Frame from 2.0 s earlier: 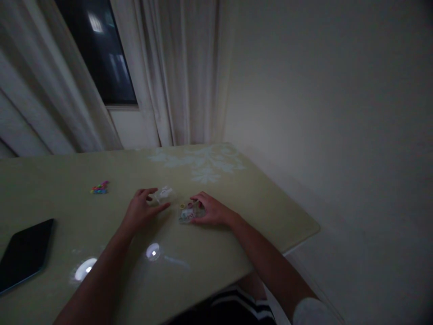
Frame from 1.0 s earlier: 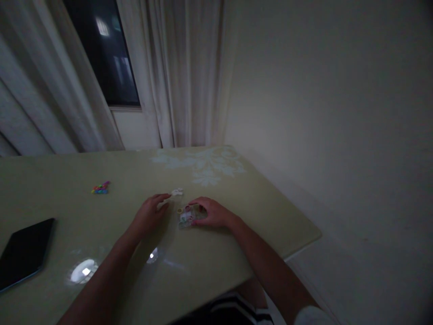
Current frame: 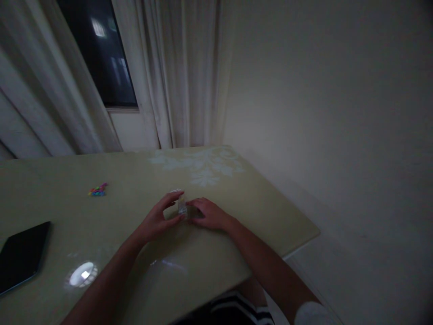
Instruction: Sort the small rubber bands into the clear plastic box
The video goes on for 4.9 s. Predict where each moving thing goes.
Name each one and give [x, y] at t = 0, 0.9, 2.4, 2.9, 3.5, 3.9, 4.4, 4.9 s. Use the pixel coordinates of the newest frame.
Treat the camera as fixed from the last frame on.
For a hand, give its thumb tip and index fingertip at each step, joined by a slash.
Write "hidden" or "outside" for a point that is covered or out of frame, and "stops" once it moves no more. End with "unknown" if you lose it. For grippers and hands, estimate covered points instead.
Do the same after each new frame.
clear plastic compartment box: [184, 210] [184, 211] [167, 199] [170, 209] [175, 205] [178, 203] [179, 210] [167, 205]
left hand: [182, 214]/[183, 194] [187, 217]/[185, 194] [170, 206]/[164, 182] [174, 216]/[167, 197] [173, 211]/[170, 195] [173, 209]/[174, 206] [183, 215]/[183, 209] [169, 207]/[169, 207]
right hand: [187, 224]/[184, 205] [187, 221]/[185, 209] [185, 225]/[183, 207] [184, 221]/[181, 213] [188, 218]/[186, 213] [190, 222]/[188, 205] stops

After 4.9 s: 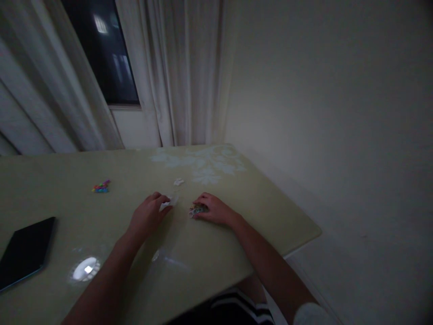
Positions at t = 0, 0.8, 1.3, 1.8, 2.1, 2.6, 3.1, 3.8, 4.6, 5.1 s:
clear plastic compartment box: [169, 203] [169, 208] [171, 198] [173, 193] [173, 194] [173, 204] [173, 201] stops
left hand: [171, 205]/[171, 204] [173, 211]/[176, 201] [172, 205]/[173, 184] [177, 203]/[165, 179] [177, 203]/[170, 183] [173, 209]/[170, 195] [188, 215]/[190, 208] [191, 212]/[194, 212] [187, 210]/[193, 207] [185, 207]/[190, 207]
right hand: [193, 219]/[191, 205] [193, 219]/[192, 204] [193, 219]/[192, 205] [194, 218]/[192, 205] [194, 218]/[192, 205] [193, 217]/[191, 205] [198, 222]/[194, 205] [195, 213]/[192, 212] [195, 206]/[191, 205] [194, 206]/[194, 205]

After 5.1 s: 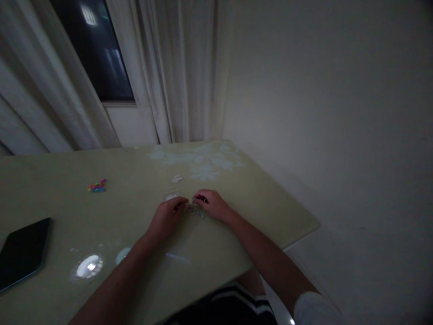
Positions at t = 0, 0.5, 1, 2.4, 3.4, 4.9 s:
left hand: [184, 204]/[189, 203] [182, 205]/[189, 202] [192, 214]/[193, 205] [187, 206]/[192, 203] [187, 216]/[190, 207] [184, 216]/[187, 205]
right hand: [193, 202]/[193, 201] [194, 202]/[192, 200] [192, 206]/[191, 200] [193, 202]/[191, 202] [194, 215]/[191, 199] [195, 214]/[191, 199]

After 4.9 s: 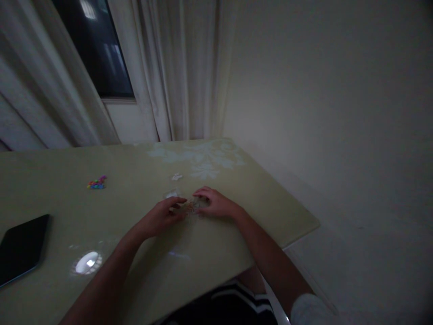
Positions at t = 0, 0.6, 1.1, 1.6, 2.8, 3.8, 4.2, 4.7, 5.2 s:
left hand: [185, 213]/[187, 203] [193, 208]/[194, 203] [190, 205]/[194, 205] [187, 204]/[192, 204] [184, 205]/[191, 199] [190, 204]/[192, 203] [189, 203]/[193, 200] [185, 201]/[190, 198] [186, 201]/[190, 197]
right hand: [196, 211]/[191, 197] [194, 208]/[189, 204] [193, 207]/[191, 206] [193, 204]/[190, 205] [193, 208]/[191, 195] [192, 203]/[190, 204] [192, 201]/[188, 200] [195, 196]/[190, 195] [194, 198]/[191, 195]

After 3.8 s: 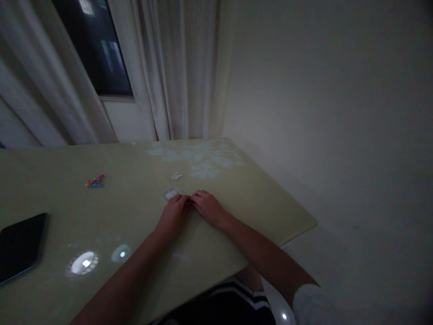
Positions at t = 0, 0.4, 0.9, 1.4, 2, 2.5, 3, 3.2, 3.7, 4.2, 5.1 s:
bunch of small rubber bands: [190, 202] [190, 201] [193, 205] [193, 207] [194, 208] [193, 210] [194, 209] [193, 206] [195, 205] [197, 208] [199, 209]
left hand: [190, 203]/[192, 202] [188, 202]/[192, 199] [185, 200]/[189, 197] [185, 200]/[189, 196] [189, 220]/[189, 204] [190, 213]/[191, 210] [186, 212]/[191, 214] [184, 212]/[189, 213] [182, 212]/[189, 211] [179, 216]/[189, 211] [188, 217]/[194, 216]
right hand: [192, 202]/[189, 203] [191, 201]/[188, 200] [194, 196]/[190, 195] [193, 197]/[190, 194] [196, 196]/[191, 194] [192, 215]/[188, 207] [195, 208]/[190, 208] [196, 206]/[190, 204] [197, 202]/[192, 202] [198, 202]/[196, 203] [202, 202]/[201, 199]

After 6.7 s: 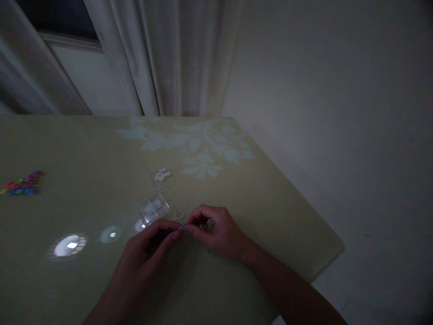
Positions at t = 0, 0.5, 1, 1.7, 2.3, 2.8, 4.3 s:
left hand: [180, 233]/[182, 232] [178, 232]/[176, 234] [172, 232]/[177, 228] [176, 237]/[182, 234] [173, 239]/[186, 233] [173, 240]/[186, 233] [182, 241]/[187, 236]
right hand: [186, 230]/[186, 228] [197, 240]/[198, 237] [202, 241]/[203, 237] [195, 240]/[196, 235] [193, 240]/[194, 236] [193, 239]/[196, 234] [191, 234]/[193, 230]

